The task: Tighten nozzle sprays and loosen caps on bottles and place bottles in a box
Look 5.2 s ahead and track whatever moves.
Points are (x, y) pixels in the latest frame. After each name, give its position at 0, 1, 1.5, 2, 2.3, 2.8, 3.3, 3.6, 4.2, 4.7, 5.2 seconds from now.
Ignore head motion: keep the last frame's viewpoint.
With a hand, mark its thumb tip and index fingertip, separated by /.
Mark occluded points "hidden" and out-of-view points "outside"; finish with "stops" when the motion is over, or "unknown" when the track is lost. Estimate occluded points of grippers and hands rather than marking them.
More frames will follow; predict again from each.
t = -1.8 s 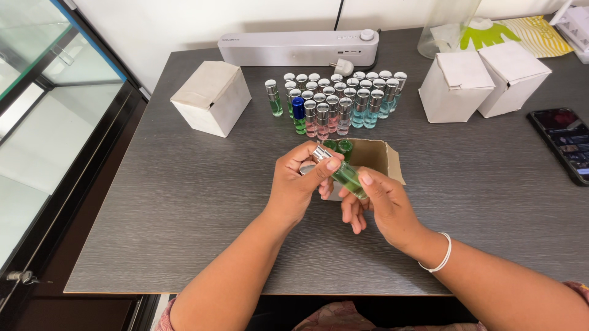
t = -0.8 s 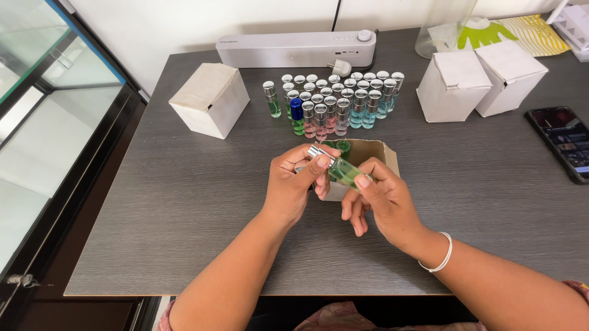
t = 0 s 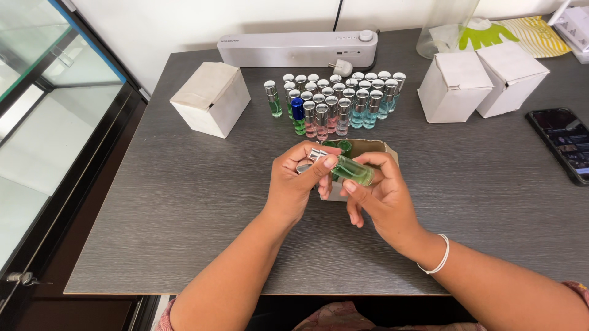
green glass spray bottle with silver nozzle: (344, 167) (342, 170) (339, 169) (344, 173) (347, 173) (339, 170) (342, 172) (342, 173) (339, 169) (347, 175) (352, 178)
left hand: (336, 158)/(338, 152) (332, 158)/(338, 153) (329, 150)/(332, 156) (330, 156)/(338, 157) (333, 158)/(341, 156) (326, 153)/(334, 153) (328, 154)/(335, 158) (327, 153)/(335, 157) (328, 151)/(333, 151) (333, 156)/(339, 158) (344, 173)/(344, 162)
right hand: (351, 184)/(357, 165) (361, 171)/(345, 184) (345, 189)/(351, 175) (365, 179)/(347, 199) (376, 170)/(349, 201) (346, 191)/(354, 173) (358, 185)/(357, 187) (362, 176)/(355, 194) (345, 191)/(350, 174) (350, 193)/(356, 198) (368, 182)/(353, 210)

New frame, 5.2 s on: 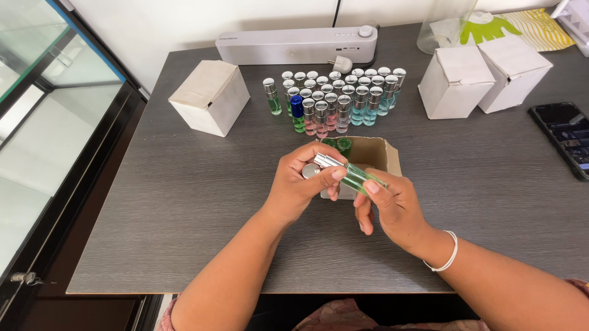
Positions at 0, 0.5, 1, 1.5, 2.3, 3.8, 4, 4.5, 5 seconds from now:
green glass spray bottle with silver nozzle: (352, 176) (351, 165) (354, 169) (359, 171) (338, 178) (346, 95) (342, 94) (377, 72) (362, 82)
silver bottle cap: (311, 171) (309, 167) (309, 172) (314, 177) (304, 170) (304, 68) (303, 69) (329, 71) (312, 96)
left hand: (344, 171)/(344, 159) (339, 157)/(340, 151) (343, 166)/(342, 155) (348, 175)/(345, 155) (335, 162)/(338, 163) (373, 72)/(370, 69) (364, 68)/(356, 63) (374, 58)/(378, 31) (364, 100)/(373, 99)
right hand: (368, 180)/(354, 208) (362, 178)/(365, 157) (368, 175)/(368, 165) (384, 161)/(366, 188) (333, 198)/(344, 173) (343, 128)/(322, 120) (332, 112)/(319, 102) (377, 59)/(362, 50) (366, 66)/(344, 62)

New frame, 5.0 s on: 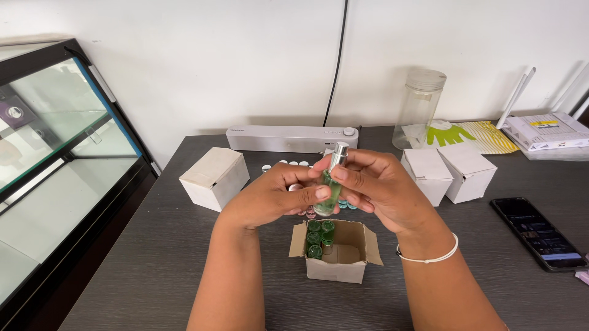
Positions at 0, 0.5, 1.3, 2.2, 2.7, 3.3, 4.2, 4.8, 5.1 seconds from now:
green glass spray bottle with silver nozzle: (331, 182) (318, 169) (330, 170) (325, 181) (323, 170) (329, 176) (331, 177) (318, 172) (327, 175)
silver bottle cap: (295, 189) (287, 177) (295, 189) (289, 206) (291, 186) (289, 186) stops
left hand: (333, 195)/(340, 194) (332, 193)/(310, 181) (334, 198)/(332, 205) (322, 187)/(334, 209) (333, 190)/(298, 197) (324, 187)/(310, 196) (316, 181)/(336, 192) (324, 190)/(320, 176) (322, 183)/(331, 183)
right hand: (334, 171)/(320, 166) (317, 165)/(310, 151) (332, 154)/(312, 148) (339, 165)/(315, 163) (333, 154)/(318, 158) (341, 159)/(321, 160) (352, 162)/(331, 160) (329, 157)/(316, 154) (344, 157)/(323, 155)

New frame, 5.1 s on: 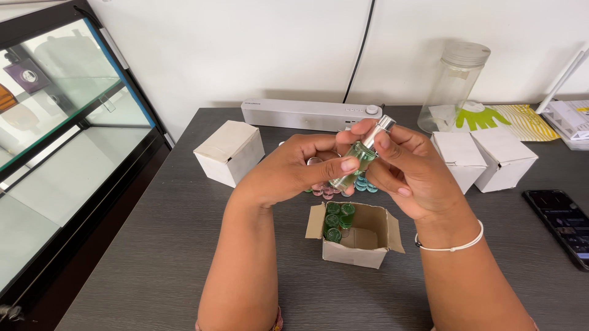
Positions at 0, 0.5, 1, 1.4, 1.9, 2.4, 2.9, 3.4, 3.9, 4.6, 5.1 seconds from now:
silver bottle cap: (314, 163) (321, 165) (318, 159) (321, 167) (324, 169) (324, 169) (317, 163) (321, 164) (321, 172) (320, 165) (320, 164)
left hand: (355, 165)/(364, 165) (361, 168)/(379, 127) (361, 171)/(354, 151) (361, 172)/(377, 157) (362, 173)/(362, 186) (367, 176)/(360, 186) (363, 172)/(322, 172) (364, 169)/(333, 170) (360, 176)/(383, 159) (364, 178)/(372, 151) (366, 176)/(370, 153)
right hand: (381, 135)/(355, 133) (381, 137)/(354, 131) (366, 134)/(344, 129) (383, 139)/(350, 132) (382, 138)/(347, 129) (372, 140)/(345, 133) (366, 135)/(342, 129) (369, 133)/(345, 122) (377, 145)/(341, 134) (368, 139)/(338, 127) (369, 138)/(340, 127)

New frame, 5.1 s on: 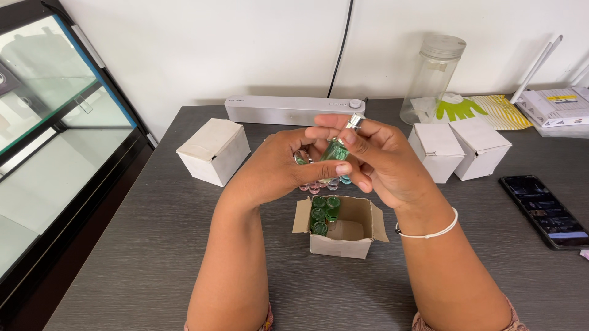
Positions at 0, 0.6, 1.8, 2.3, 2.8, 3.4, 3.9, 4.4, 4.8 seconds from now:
green glass spray bottle with silver nozzle: (336, 151) (346, 145) (340, 134) (333, 141) (331, 137) (340, 134) (344, 136) (325, 145) (325, 154)
silver bottle cap: (301, 158) hidden (301, 156) hidden hidden hidden hidden (257, 189) (284, 169)
left hand: (345, 169)/(349, 146) (339, 150)/(335, 180) (337, 144)/(314, 155) (383, 273)/(353, 278) (371, 163)/(354, 180) (252, 140)/(249, 149) unknown
right hand: (346, 131)/(319, 121) (364, 124)/(331, 114) (354, 117)/(334, 108) (346, 123)/(332, 117) (341, 122)/(336, 121) (358, 120)/(352, 130) (359, 124)/(369, 142) (332, 130)/(320, 125) (328, 129)/(308, 126)

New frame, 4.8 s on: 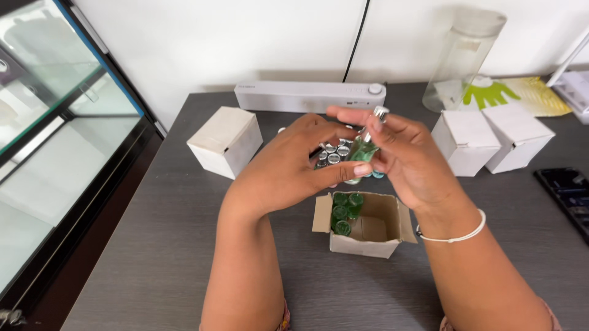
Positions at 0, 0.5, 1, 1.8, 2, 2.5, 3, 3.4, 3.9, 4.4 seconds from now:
green glass spray bottle with silver nozzle: (364, 149) (367, 139) (361, 133) (386, 145) (387, 143) (375, 131) (374, 129) (384, 132) (382, 124) (373, 114)
silver bottle cap: (321, 168) (340, 147) (329, 145) (328, 146) (328, 146) (328, 147) (329, 142) (340, 169) (342, 159) hidden
left hand: (363, 167)/(361, 144) (374, 153)/(361, 149) (377, 149)/(351, 142) (391, 157)/(388, 170) (389, 154)/(391, 167) (376, 159)/(367, 156) (379, 153)/(360, 151) (379, 126)/(379, 171) (379, 123)/(384, 146) (382, 127)/(378, 115)
right hand: (370, 120)/(341, 115) (374, 107)/(347, 97) (371, 107)/(346, 95) (403, 110)/(364, 103) (408, 109)/(370, 102) (392, 106)/(363, 96) (391, 106)/(363, 96) (409, 106)/(373, 95) (402, 109)/(372, 90) (395, 103)/(377, 82)

